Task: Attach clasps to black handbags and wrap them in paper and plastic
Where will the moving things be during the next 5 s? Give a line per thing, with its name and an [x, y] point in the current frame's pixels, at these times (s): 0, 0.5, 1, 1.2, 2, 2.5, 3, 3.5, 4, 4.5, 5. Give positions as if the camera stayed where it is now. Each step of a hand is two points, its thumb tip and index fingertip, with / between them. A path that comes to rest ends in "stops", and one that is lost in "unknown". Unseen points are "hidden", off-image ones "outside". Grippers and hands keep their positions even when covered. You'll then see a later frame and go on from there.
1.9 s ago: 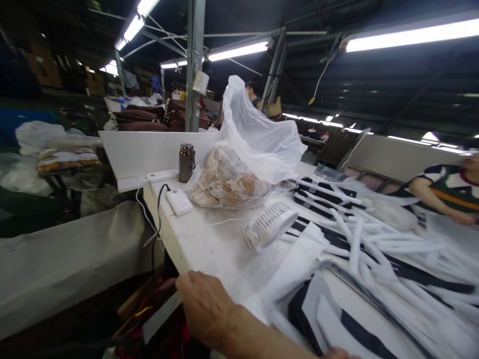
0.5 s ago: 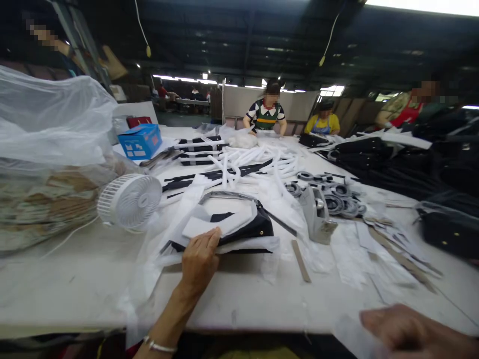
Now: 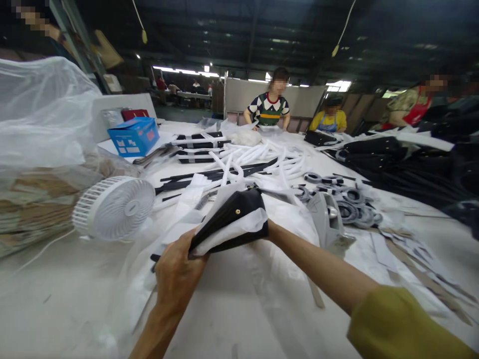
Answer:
black handbag with white paper and foam wrap: [225, 221] [226, 244] [230, 250] [229, 250] [236, 253] [237, 253] [236, 253] [236, 256] [237, 257] [235, 254] [234, 251]
small translucent plastic strip: hidden hidden hidden hidden hidden [261, 206] [250, 218] [263, 231] [261, 243] [263, 246] [254, 241]
left hand: [201, 243]/[198, 231] [197, 273]/[216, 247] [212, 275]/[230, 257] [216, 274]/[231, 257] [244, 266]/[246, 254] [245, 258]/[261, 247] [257, 252]/[265, 250] [253, 246]/[261, 247] [257, 242]/[263, 227] [251, 242]/[265, 234] [246, 237]/[257, 229]

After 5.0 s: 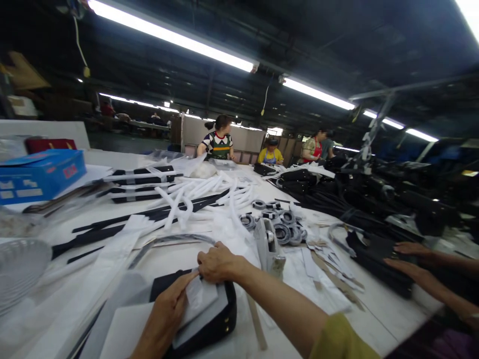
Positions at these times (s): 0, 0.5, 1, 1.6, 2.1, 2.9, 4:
black handbag with white paper and foam wrap: [168, 314] [166, 318] [169, 316] [158, 326] [165, 320] [166, 320] [172, 318]
small translucent plastic strip: [196, 292] [204, 296] [208, 297] [201, 299] [205, 304] [212, 308] hidden
small translucent plastic strip: outside outside outside outside hidden hidden [217, 278]
left hand: [186, 289]/[200, 274] [192, 296]/[207, 280] [192, 297]/[208, 279] [194, 294]/[205, 278] [194, 299]/[209, 279] [197, 299]/[213, 281] [204, 301]/[208, 298]
right hand: [201, 272]/[203, 269] [201, 264]/[200, 267] outside outside outside [219, 279]/[199, 270] [210, 266]/[205, 268]

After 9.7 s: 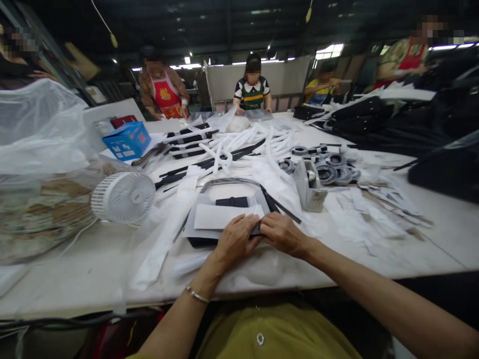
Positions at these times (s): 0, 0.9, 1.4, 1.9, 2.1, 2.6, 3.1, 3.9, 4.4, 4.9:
small translucent plastic strip: hidden hidden hidden [273, 294] [277, 301] [263, 221] [262, 229] [267, 261] [272, 293] [272, 293]
left hand: [258, 236]/[261, 219] [259, 233]/[261, 228] [253, 240]/[261, 232] [253, 232]/[260, 229] [254, 235]/[260, 232] [253, 238]/[262, 229] [261, 229]/[260, 228] [249, 230]/[257, 230] [250, 233]/[258, 227] [250, 232]/[257, 225]
right hand: [260, 233]/[263, 237] [266, 264]/[261, 271] [268, 255]/[257, 254] [272, 278]/[263, 279] [272, 276]/[262, 277] [260, 212]/[253, 214] [252, 208]/[254, 210] unknown

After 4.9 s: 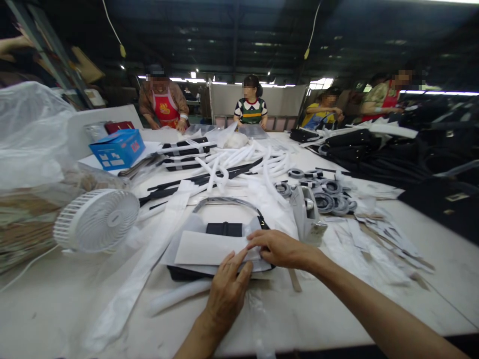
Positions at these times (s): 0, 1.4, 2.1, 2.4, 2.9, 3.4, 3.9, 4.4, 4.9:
small translucent plastic strip: hidden [245, 200] [241, 198] [236, 252] [256, 281] [253, 271] hidden hidden hidden
left hand: [244, 272]/[252, 264] [244, 274]/[256, 261] [245, 276]/[257, 260] [247, 273]/[257, 262] [242, 272]/[247, 258] [244, 274]/[254, 264] [248, 270]/[254, 263] [251, 272]/[257, 267] [250, 279]/[258, 274]
right hand: [267, 253]/[245, 250] [243, 191]/[242, 195] [236, 176]/[236, 183] [240, 244]/[238, 253] [253, 256]/[244, 250] [255, 275]/[250, 269] [253, 268]/[254, 269] [258, 279]/[257, 276] [269, 350]/[252, 347]

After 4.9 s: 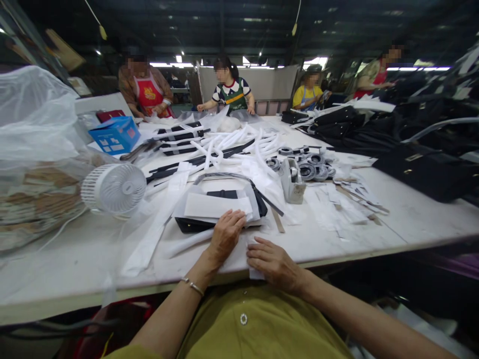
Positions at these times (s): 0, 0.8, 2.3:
small translucent plastic strip: [255, 267] [248, 212] [243, 206]
right hand: [257, 262]/[244, 263] [241, 208]/[239, 209] unknown

